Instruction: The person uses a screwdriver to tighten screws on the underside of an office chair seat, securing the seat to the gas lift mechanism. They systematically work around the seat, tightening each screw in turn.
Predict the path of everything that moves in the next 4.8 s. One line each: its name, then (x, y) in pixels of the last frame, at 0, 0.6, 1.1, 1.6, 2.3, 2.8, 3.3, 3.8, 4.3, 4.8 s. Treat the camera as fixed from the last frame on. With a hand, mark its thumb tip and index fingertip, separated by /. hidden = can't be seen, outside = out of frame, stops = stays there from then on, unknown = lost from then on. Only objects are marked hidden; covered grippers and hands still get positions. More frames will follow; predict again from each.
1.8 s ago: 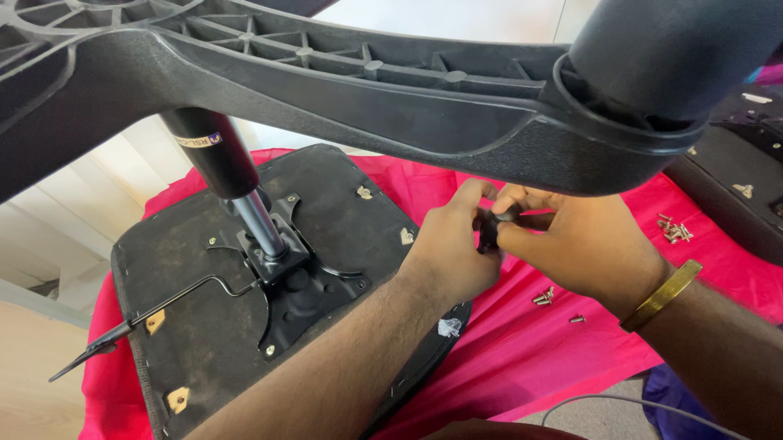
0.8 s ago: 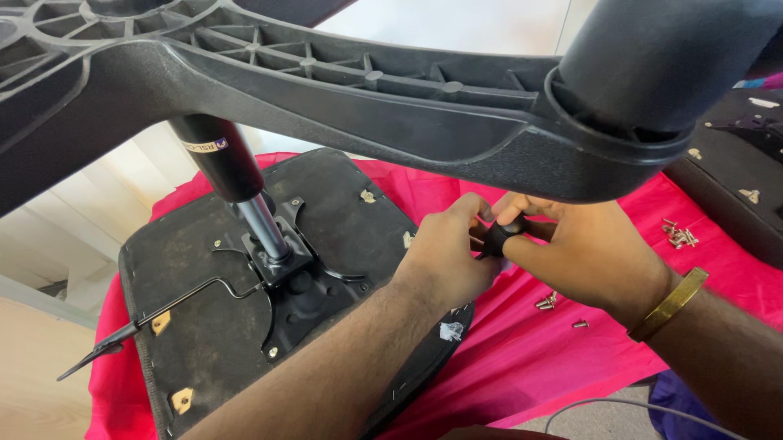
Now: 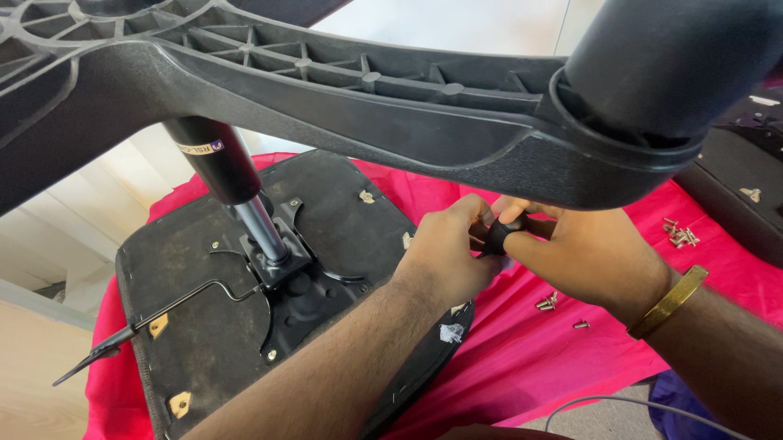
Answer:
right hand: (509, 238)/(505, 220) (506, 238)/(509, 231) (514, 240)/(511, 220) (496, 229)/(494, 215) (498, 238)/(494, 216) (497, 237)/(494, 214) (498, 237)/(496, 218) (498, 235)/(497, 215) (490, 238)/(495, 222) (489, 236)/(495, 215)

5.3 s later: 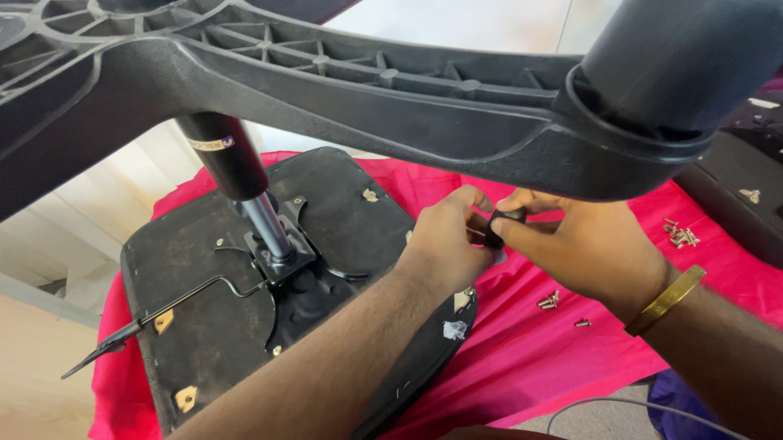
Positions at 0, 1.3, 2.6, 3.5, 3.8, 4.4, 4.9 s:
left hand: (498, 251)/(489, 210) (496, 261)/(496, 207) (506, 258)/(496, 201) (498, 252)/(494, 186) (503, 257)/(487, 191) (490, 246)/(495, 179) (499, 249)/(488, 189)
right hand: (502, 227)/(506, 213) (496, 234)/(504, 216) (501, 235)/(499, 215) (501, 226)/(501, 209) (495, 226)/(515, 239) (497, 221)/(500, 204) (506, 220)/(512, 224)

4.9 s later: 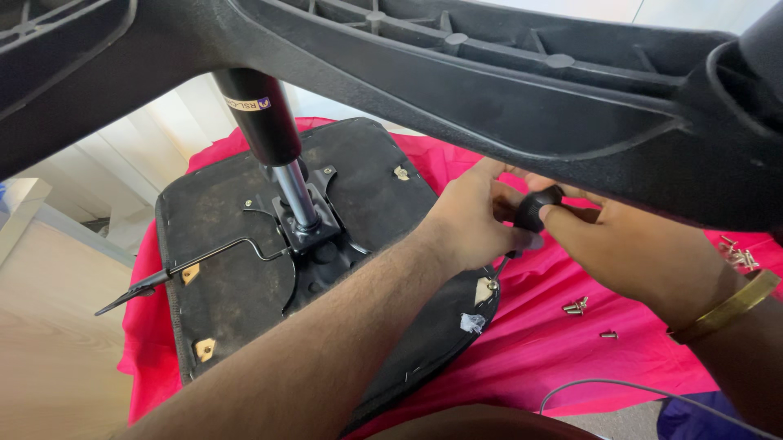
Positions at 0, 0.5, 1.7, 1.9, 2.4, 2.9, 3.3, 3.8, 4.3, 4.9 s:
black-handled screwdriver: (529, 219) (524, 213) (528, 223) (530, 227) (528, 232) (536, 233) (532, 238) (531, 235) (530, 235) (537, 236)
left hand: (532, 244)/(528, 178) (535, 241)/(524, 181) (534, 249)/(532, 185) (532, 251)/(528, 192) (522, 256)/(540, 201) (534, 257)/(546, 192) (538, 257)/(538, 191) stops
right hand: (544, 214)/(547, 218) (554, 218)/(554, 198) (542, 217)/(547, 214) (543, 227)/(545, 207) (546, 233)/(541, 206) (552, 234)/(555, 204) (543, 236)/(541, 211) (544, 242)/(540, 206) (543, 237)/(541, 199) (551, 235)/(547, 203)

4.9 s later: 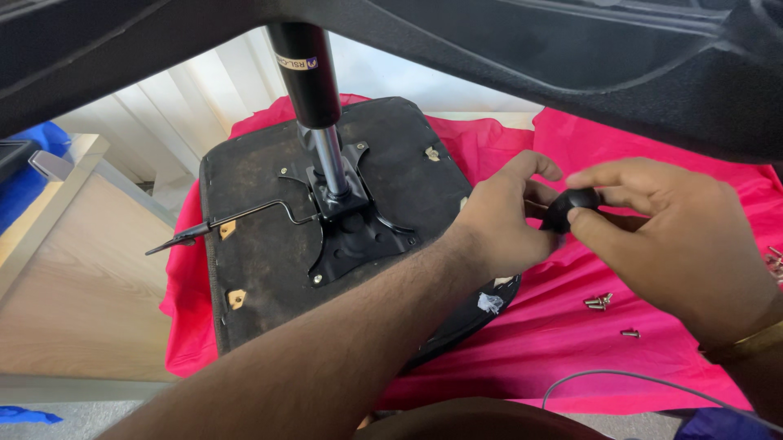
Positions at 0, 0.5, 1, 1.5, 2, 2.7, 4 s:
black-handled screwdriver: (559, 216) (563, 213) (564, 214) (561, 213) (561, 206) (560, 207) (541, 200)
left hand: (561, 241)/(557, 178) (564, 241)/(555, 185) (562, 241)/(553, 183) (556, 239)/(556, 184) (547, 217)/(558, 167) (554, 227)/(556, 169) (542, 217)/(544, 180)
right hand: (574, 214)/(571, 182) (580, 212)/(576, 174) (586, 213)/(588, 179) (575, 214)/(572, 181) (577, 203)/(582, 174) (577, 199)/(583, 188) (597, 204)/(588, 198)

